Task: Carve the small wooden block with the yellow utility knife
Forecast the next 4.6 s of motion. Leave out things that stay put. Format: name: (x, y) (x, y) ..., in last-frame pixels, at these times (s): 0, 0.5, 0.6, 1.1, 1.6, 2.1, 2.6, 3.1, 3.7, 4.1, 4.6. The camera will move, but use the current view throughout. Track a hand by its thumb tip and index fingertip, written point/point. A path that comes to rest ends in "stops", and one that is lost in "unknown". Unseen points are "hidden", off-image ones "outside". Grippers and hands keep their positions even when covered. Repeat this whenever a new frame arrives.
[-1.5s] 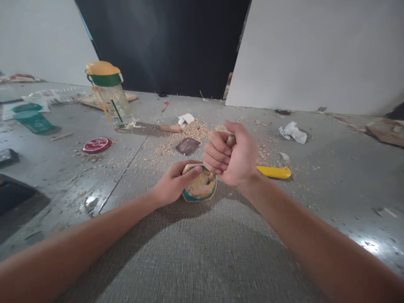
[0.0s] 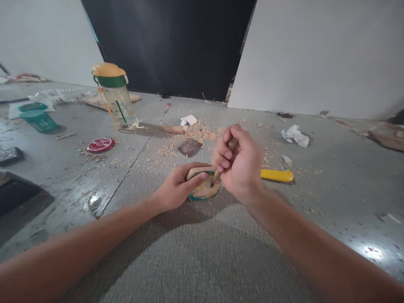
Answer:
small wooden-handled carving chisel: (223, 162) (215, 181) (215, 181) (217, 174) (213, 181) (214, 179) (214, 176) (214, 177) (213, 182) stops
left hand: (210, 175)/(217, 168) (211, 175)/(219, 169) (210, 175)/(219, 168) (211, 175)/(219, 170) (211, 175)/(217, 172) (211, 176)/(219, 172) (211, 177)/(218, 170) (212, 177)/(216, 175) (211, 177)/(215, 176) stops
right hand: (230, 125)/(231, 143) (229, 126)/(234, 154) (227, 128)/(233, 155) (229, 121)/(236, 148) (220, 127)/(226, 152) (222, 125)/(230, 152) (223, 120)/(228, 149) (223, 122)/(226, 147) (221, 126)/(225, 150) (223, 128)/(226, 153) (219, 132)/(223, 157)

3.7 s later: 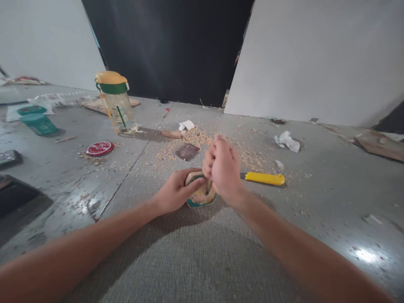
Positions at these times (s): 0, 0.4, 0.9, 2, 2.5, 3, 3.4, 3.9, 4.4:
small wooden block with green markings: (201, 189) (201, 190) (200, 190) (202, 192) (203, 191) (203, 192) (202, 197) (205, 181) (203, 180)
small wooden-handled carving chisel: (209, 185) (209, 186) (208, 187) (210, 188) (212, 185) (213, 182) (210, 190) (224, 161) (209, 180)
left hand: (207, 181)/(211, 180) (208, 181)/(213, 179) (207, 181)/(211, 181) (208, 181)/(211, 184) (208, 182)/(213, 180) (204, 175)/(212, 180) (204, 176)/(206, 186) (205, 190)/(210, 168) (199, 191)/(207, 177)
right hand: (216, 133)/(220, 155) (218, 135)/(221, 158) (214, 138)/(217, 162) (214, 138)/(217, 160) (218, 135)/(223, 159) (220, 132)/(225, 153) (210, 139)/(217, 159) (230, 127)/(231, 147) (218, 142)/(230, 169)

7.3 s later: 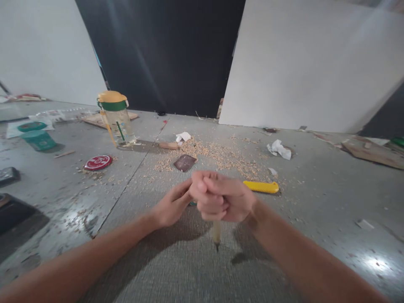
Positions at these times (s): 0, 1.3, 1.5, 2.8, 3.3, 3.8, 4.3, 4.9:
small wooden block with green markings: (193, 200) (202, 191) stops
small wooden-handled carving chisel: (217, 228) (229, 184) (234, 180) hidden (243, 161) stops
yellow utility knife: (259, 187) (259, 187) (259, 187) (251, 185) (251, 186) (249, 185) (252, 189) (246, 185)
left hand: (200, 188)/(209, 187) (196, 182)/(207, 181) (200, 189)/(201, 176) stops
right hand: (206, 179)/(214, 197) (217, 148)/(233, 150) (223, 145)/(235, 146) (227, 164)/(231, 172) (231, 155)/(239, 174) (230, 156)/(237, 175) (225, 161)/(236, 176) (227, 170)/(233, 180)

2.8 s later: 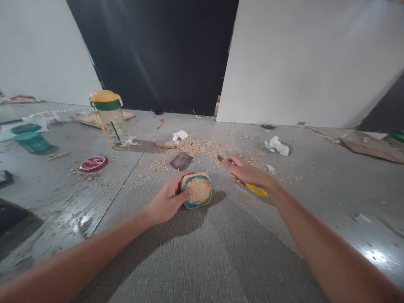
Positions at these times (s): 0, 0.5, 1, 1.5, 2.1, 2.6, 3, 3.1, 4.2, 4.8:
yellow utility knife: (248, 183) (248, 183) (246, 182) (249, 186) (242, 183) (233, 209) (234, 230) (234, 230) (193, 168) (216, 191)
right hand: (223, 162)/(227, 170) (227, 153)/(235, 171) (226, 153)/(234, 172) (221, 159)/(233, 173) (223, 168)/(229, 177) (267, 169)/(240, 227) (232, 170)/(237, 218) (231, 169)/(235, 218) (195, 171)/(212, 198) (203, 158)/(211, 189)

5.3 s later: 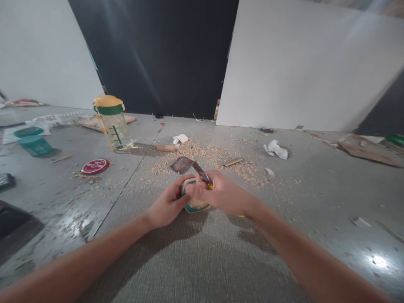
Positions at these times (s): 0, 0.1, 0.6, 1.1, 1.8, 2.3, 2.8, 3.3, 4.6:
small wooden block with green markings: (195, 196) (196, 195) (196, 195) (196, 195) (193, 185) (192, 189) (192, 191) (193, 196) (191, 196)
yellow utility knife: (211, 187) (216, 193) (217, 191) (218, 196) (226, 189) (227, 196) (226, 199) (227, 203) (224, 212)
left hand: (196, 192)/(200, 178) (196, 192)/(199, 178) (196, 193)/(200, 178) (195, 191)/(195, 175) (189, 182)/(191, 173) (186, 183)/(191, 176) (187, 186)/(194, 178) (195, 197)/(202, 188) (191, 192)/(196, 191)
right hand: (188, 181)/(209, 191) (196, 168)/(209, 190) (198, 163)/(210, 186) (202, 190)/(208, 185) (219, 191)/(213, 186) (220, 199)/(219, 195) (220, 202)/(217, 196) (220, 206)/(216, 198) (216, 217)/(211, 208)

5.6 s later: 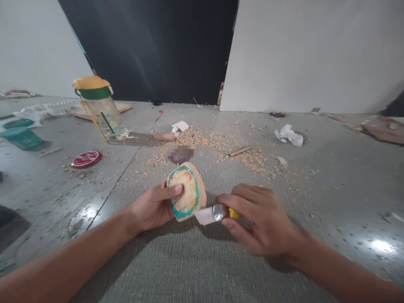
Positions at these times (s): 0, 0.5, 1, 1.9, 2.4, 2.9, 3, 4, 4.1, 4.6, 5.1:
small wooden block with green markings: (187, 192) (183, 195) (193, 196) (188, 196) (193, 200) (191, 204) (191, 200) (189, 202) (191, 205) (193, 200) (186, 196)
yellow utility knife: (232, 212) (235, 203) (240, 209) (237, 196) (227, 212) (252, 175) (248, 183) (234, 190) (243, 182) (225, 216) (235, 192)
left hand: (184, 188)/(194, 188) (179, 192)/(192, 191) (194, 205)/(200, 190) (202, 224)/(194, 175) (207, 233)/(202, 180) (200, 235)/(201, 186) (202, 230)/(200, 183) (200, 231)/(200, 182) (201, 236)/(201, 184) (204, 230)/(203, 182) (199, 223)/(197, 179)
right hand: (223, 217)/(219, 208) (228, 205)/(224, 198) (219, 196)/(206, 195) (231, 200)/(226, 192) (218, 223)/(218, 212) (241, 183)/(235, 173) (239, 188)/(231, 173) (235, 196)/(222, 183) (239, 190)/(227, 177) (226, 222)/(209, 208) (236, 201)/(222, 188)

